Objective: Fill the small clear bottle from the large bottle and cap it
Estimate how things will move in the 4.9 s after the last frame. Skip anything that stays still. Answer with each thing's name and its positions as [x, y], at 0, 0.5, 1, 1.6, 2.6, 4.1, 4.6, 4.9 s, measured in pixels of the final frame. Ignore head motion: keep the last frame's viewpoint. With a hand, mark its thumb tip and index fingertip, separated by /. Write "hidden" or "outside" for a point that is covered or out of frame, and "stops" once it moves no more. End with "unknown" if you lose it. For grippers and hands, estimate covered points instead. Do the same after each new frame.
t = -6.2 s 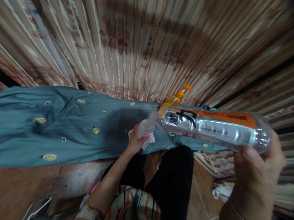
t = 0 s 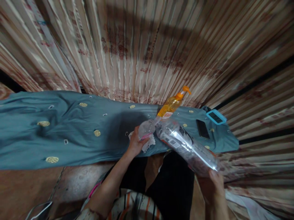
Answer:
large clear bottle with orange label: [187, 149] [160, 151] [126, 143] [104, 126] stops
white bottle cap: [171, 135] [171, 135] [171, 135] [171, 135] [172, 136] [97, 108] stops
right hand: [208, 166]/[206, 152] [179, 165]/[165, 162] [144, 148]/[130, 152] [116, 133]/[111, 134] [170, 136]/[173, 132] [100, 115]/[100, 112] [94, 115]/[99, 109] [99, 116]/[101, 110]

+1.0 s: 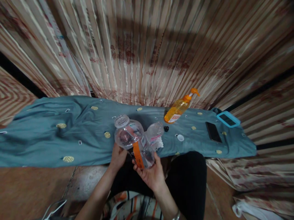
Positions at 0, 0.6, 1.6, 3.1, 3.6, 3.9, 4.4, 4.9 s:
large clear bottle with orange label: [136, 144] [115, 128] [115, 124] [115, 125] stops
white bottle cap: [181, 137] [181, 137] [180, 138] [109, 111] stops
left hand: [130, 141]/[127, 133] [126, 136]/[114, 131] [124, 134]/[111, 127] [123, 137]/[113, 125] stops
right hand: [153, 150]/[138, 154] [125, 135]/[120, 136] [178, 138]/[181, 135] [112, 118]/[112, 114] [106, 117]/[110, 112] [111, 118]/[112, 113] [115, 118]/[111, 117] [108, 117]/[115, 113]

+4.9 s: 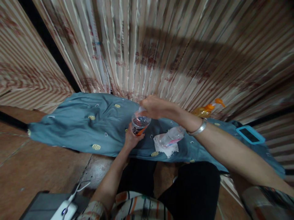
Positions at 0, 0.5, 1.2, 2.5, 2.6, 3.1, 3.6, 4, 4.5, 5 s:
small black cap: [183, 134] [183, 134] [183, 134] [183, 127] stops
left hand: [144, 134]/[136, 123] [145, 135]/[131, 118] [162, 152]/[155, 135] [175, 142]/[170, 132] stops
right hand: [139, 114]/[144, 111] [152, 122]/[156, 108] [185, 143]/[187, 139] [185, 129]/[179, 127] [185, 130]/[179, 127] [183, 130]/[183, 128] [183, 130]/[182, 128] [184, 131]/[180, 128] [183, 131]/[177, 123] [181, 129]/[182, 125]

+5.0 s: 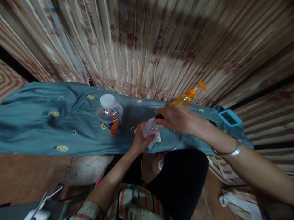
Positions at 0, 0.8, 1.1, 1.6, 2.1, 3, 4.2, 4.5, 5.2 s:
white tissue: [155, 139] [155, 139] [155, 139] [155, 139] [155, 141] [170, 133] [160, 129] [160, 131] [175, 144]
left hand: [154, 135]/[149, 124] [155, 135]/[149, 124] [155, 135]/[149, 124] [155, 134]/[149, 124] [154, 135]/[148, 123] [155, 135]/[150, 120] [152, 137]/[149, 120] [152, 137]/[148, 120] [149, 140]/[142, 123]
right hand: [156, 121]/[158, 116] [156, 123]/[158, 119] [156, 123]/[157, 117] [155, 121]/[159, 119] [158, 132]/[160, 128] [171, 127]/[168, 124] [150, 119]/[151, 117] [152, 124]/[158, 119] [163, 143]/[166, 135]

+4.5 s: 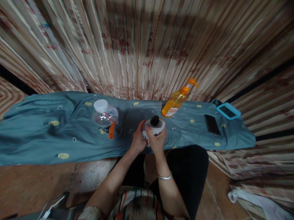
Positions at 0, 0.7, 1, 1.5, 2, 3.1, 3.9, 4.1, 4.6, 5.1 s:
small clear bottle with pink label: [149, 130] [150, 130] [150, 130] [154, 131] [153, 128] [156, 133] [156, 131] [153, 132] [152, 128] [148, 132]
small black cap: [155, 120] [155, 121] [155, 121] [155, 119] [155, 119] [165, 122] [162, 121] [157, 122] hidden hidden
white tissue: [154, 130] [169, 142] [142, 154] [149, 122] [147, 121] hidden [143, 133] [145, 127] [154, 115] [148, 121]
left hand: [149, 137]/[145, 121] [146, 140]/[138, 125] [133, 149]/[143, 147] [150, 127]/[147, 117] [146, 125]/[148, 120] unknown
right hand: [148, 125]/[153, 119] [159, 142]/[162, 134] [128, 172]/[149, 138] [144, 135]/[156, 119] [146, 132]/[156, 120] [147, 134]/[161, 124] [146, 133]/[158, 124] [147, 130]/[152, 123] [146, 124]/[149, 120] [142, 127]/[148, 120]

